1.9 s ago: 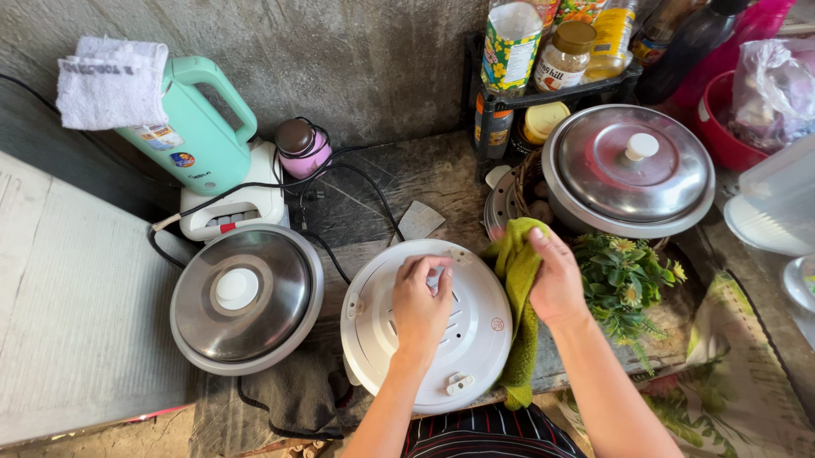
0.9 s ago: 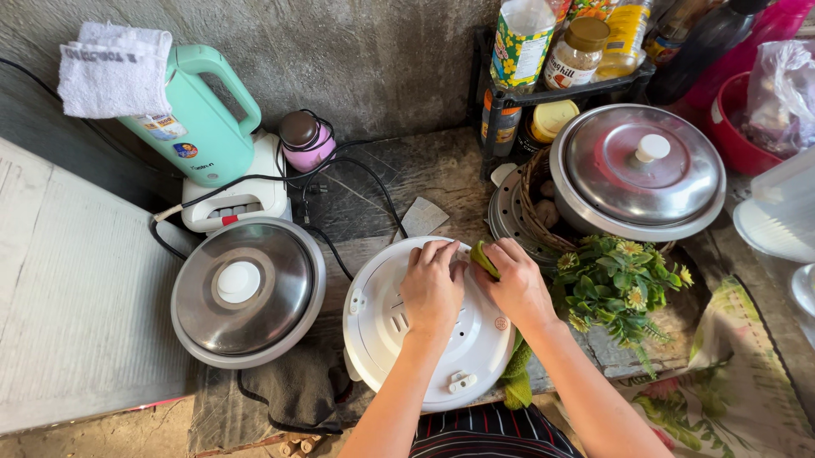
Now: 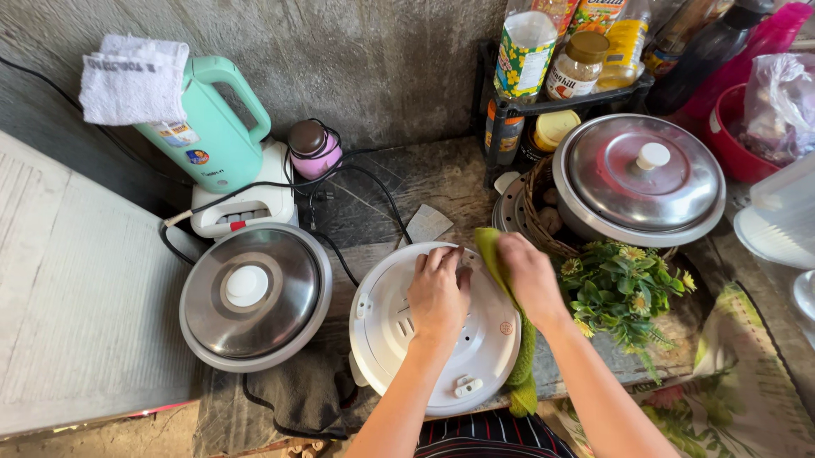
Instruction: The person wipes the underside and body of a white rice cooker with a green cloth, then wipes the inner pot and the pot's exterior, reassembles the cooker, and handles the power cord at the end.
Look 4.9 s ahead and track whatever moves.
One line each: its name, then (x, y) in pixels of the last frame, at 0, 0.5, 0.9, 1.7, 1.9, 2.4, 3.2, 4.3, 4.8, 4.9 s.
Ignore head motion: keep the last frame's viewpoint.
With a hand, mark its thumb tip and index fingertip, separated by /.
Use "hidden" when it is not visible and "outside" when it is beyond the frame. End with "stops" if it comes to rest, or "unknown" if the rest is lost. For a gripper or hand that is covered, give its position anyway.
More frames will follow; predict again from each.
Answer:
green cloth: (514, 312) (514, 305) (503, 278) (498, 288) (465, 251) (494, 291) (490, 302) (496, 325) (494, 308) (497, 312)
left hand: (469, 272)/(460, 251) (451, 316)/(438, 293) (449, 315)/(436, 290) (454, 311)/(441, 288) (453, 310)/(440, 290) (453, 310)/(440, 288) (470, 352)/(462, 323) (488, 400)/(482, 398) stops
right hand: (504, 248)/(494, 241) (451, 245)/(449, 238) (463, 238)/(456, 233) (494, 282)/(498, 255) (460, 259)/(471, 244) (499, 298)/(502, 291) (497, 319)/(490, 301) (498, 323)/(500, 321) (501, 305)/(501, 302) (504, 311)/(503, 309)

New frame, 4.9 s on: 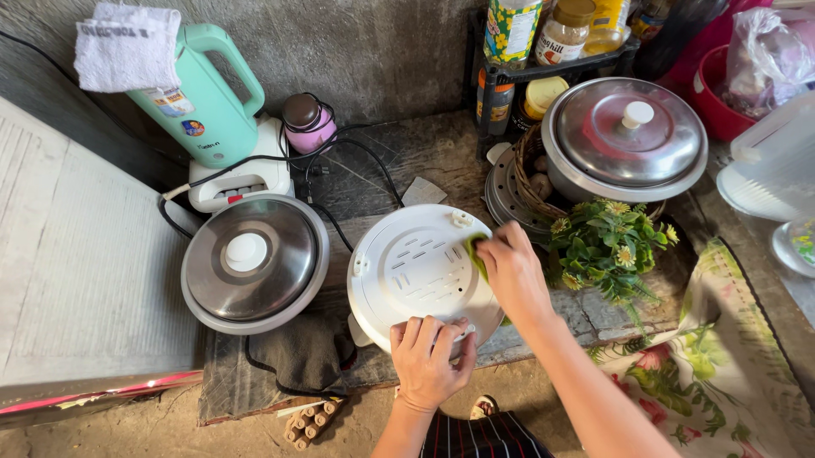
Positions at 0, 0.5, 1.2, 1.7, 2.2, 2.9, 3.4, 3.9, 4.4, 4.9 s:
green cloth: (478, 254) (507, 293) (512, 316) (510, 311) (553, 322) (434, 323) (434, 313) (435, 319) (450, 312) (451, 317)
left hand: (469, 333)/(464, 326) (472, 331)/(464, 327) (474, 335)/(466, 329) (473, 334)/(468, 329) (519, 365)/(508, 373) (402, 319)/(397, 289) (390, 320)/(390, 281) (396, 298)/(393, 291) (398, 290)/(389, 291) (401, 287)/(390, 291)
right hand: (484, 253)/(484, 252) (513, 274)/(514, 277) (518, 305)/(519, 295) (504, 317)/(507, 320) (610, 294)/(579, 274) (441, 300)/(441, 285) (439, 287)/(440, 277) (444, 293)/(447, 283) (430, 318)/(429, 312) (450, 303)/(446, 293)

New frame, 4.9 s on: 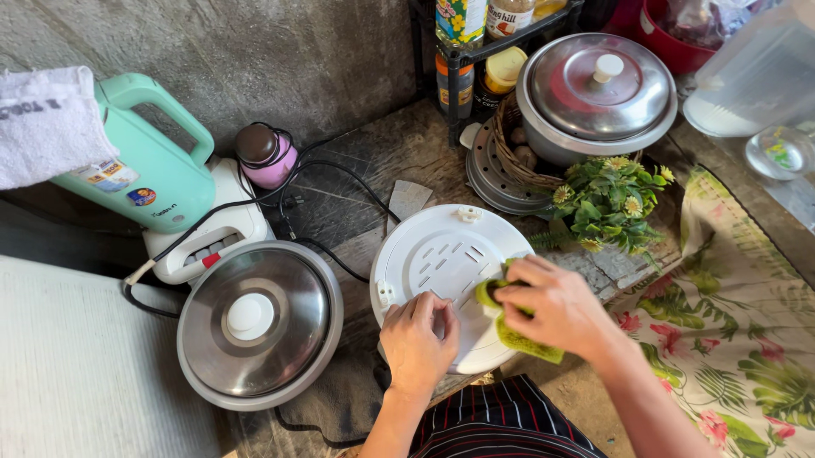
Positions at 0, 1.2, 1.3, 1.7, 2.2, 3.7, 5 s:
green cloth: (513, 321) (514, 300) (515, 293) (511, 292) (507, 300) (494, 301) (505, 353)
left hand: (448, 305)/(439, 313) (457, 295)/(459, 284) (460, 291)/(460, 286) (464, 285)/(461, 284) (462, 287)/(460, 287) stops
right hand: (507, 306)/(499, 298) (512, 294)/(502, 284) (512, 280)/(504, 270) (508, 282)/(499, 267) (494, 279)/(485, 265) (485, 282)/(480, 267) (461, 339)/(476, 316)

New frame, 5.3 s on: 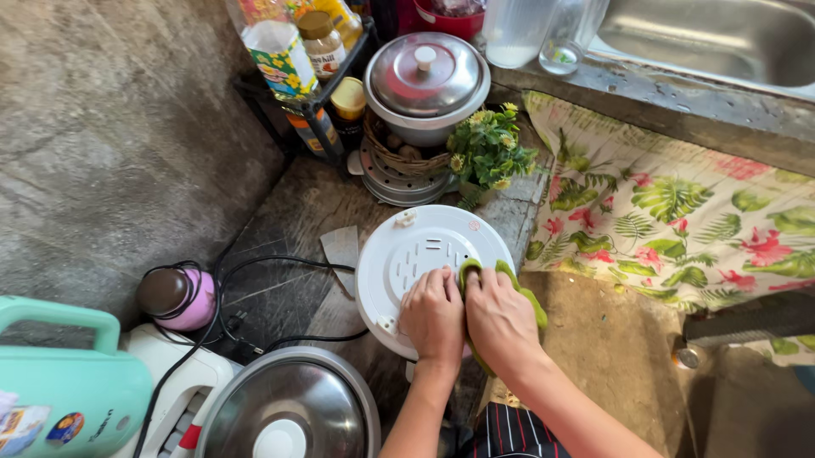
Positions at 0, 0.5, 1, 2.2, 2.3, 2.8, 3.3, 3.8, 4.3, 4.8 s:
green cloth: (512, 293) (483, 315) (530, 315) (539, 314) (528, 318) (522, 316) (538, 292) (537, 283) (536, 265) (521, 325)
left hand: (448, 273)/(447, 272) (410, 281)/(380, 261) (479, 289)/(458, 253) (477, 279)/(470, 268) (480, 280)/(473, 277) (482, 293)/(477, 268) (475, 293)/(474, 271) (473, 296)/(476, 268) (474, 301)/(475, 270) (423, 290)/(419, 269)
right hand: (478, 298)/(476, 273) (486, 277)/(488, 263) (512, 308)/(510, 287) (502, 308)/(500, 284) (503, 304)/(503, 282) (507, 288)/(507, 269) (518, 286)/(517, 264) (516, 287)/(517, 273) (509, 261)/(514, 254) (507, 298)/(491, 278)

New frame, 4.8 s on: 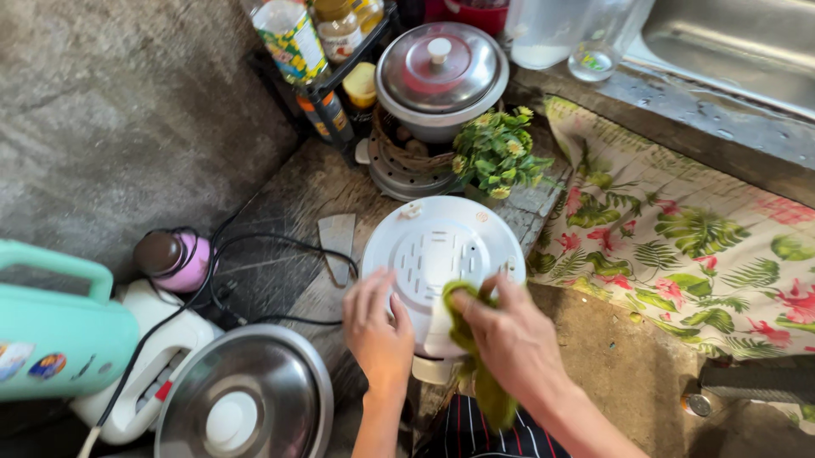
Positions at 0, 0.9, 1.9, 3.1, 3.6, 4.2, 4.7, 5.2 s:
green cloth: (481, 350) (465, 327) (485, 305) (476, 305) (490, 292) (492, 283) (498, 266) (481, 290)
left hand: (394, 298)/(391, 276) (397, 306)/(357, 278) (392, 305)/(352, 279) (397, 305)/(355, 280) (406, 306)/(365, 282) (402, 305)/(359, 281) (397, 305)/(356, 283) (393, 304)/(353, 284)
right hand: (472, 319)/(459, 296) (427, 274)/(442, 278) (410, 269)/(430, 275) (435, 256)/(431, 250) (448, 241)/(438, 230) (450, 243)/(435, 235) (432, 283)/(428, 275) (412, 289)/(421, 279)

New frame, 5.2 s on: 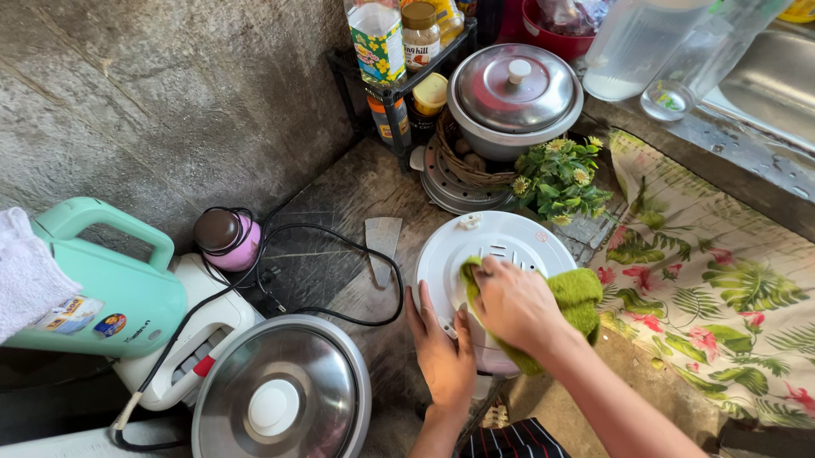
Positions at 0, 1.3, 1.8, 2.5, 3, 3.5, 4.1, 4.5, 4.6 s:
green cloth: (550, 308) (541, 308) (512, 366) (530, 349) (523, 349) (503, 352) (517, 343) (522, 337) (526, 345)
left hand: (460, 309)/(420, 283) (457, 313)/(421, 285) (451, 314)/(429, 285) (436, 303)/(425, 273) stops
right hand: (478, 297)/(486, 288) (459, 264)/(465, 260) (478, 344)/(482, 313) (468, 327)/(476, 329) (466, 327)/(471, 326) (463, 291)/(467, 283) (464, 299)/(471, 303) (456, 305)/(461, 277) (472, 335)/(465, 304)

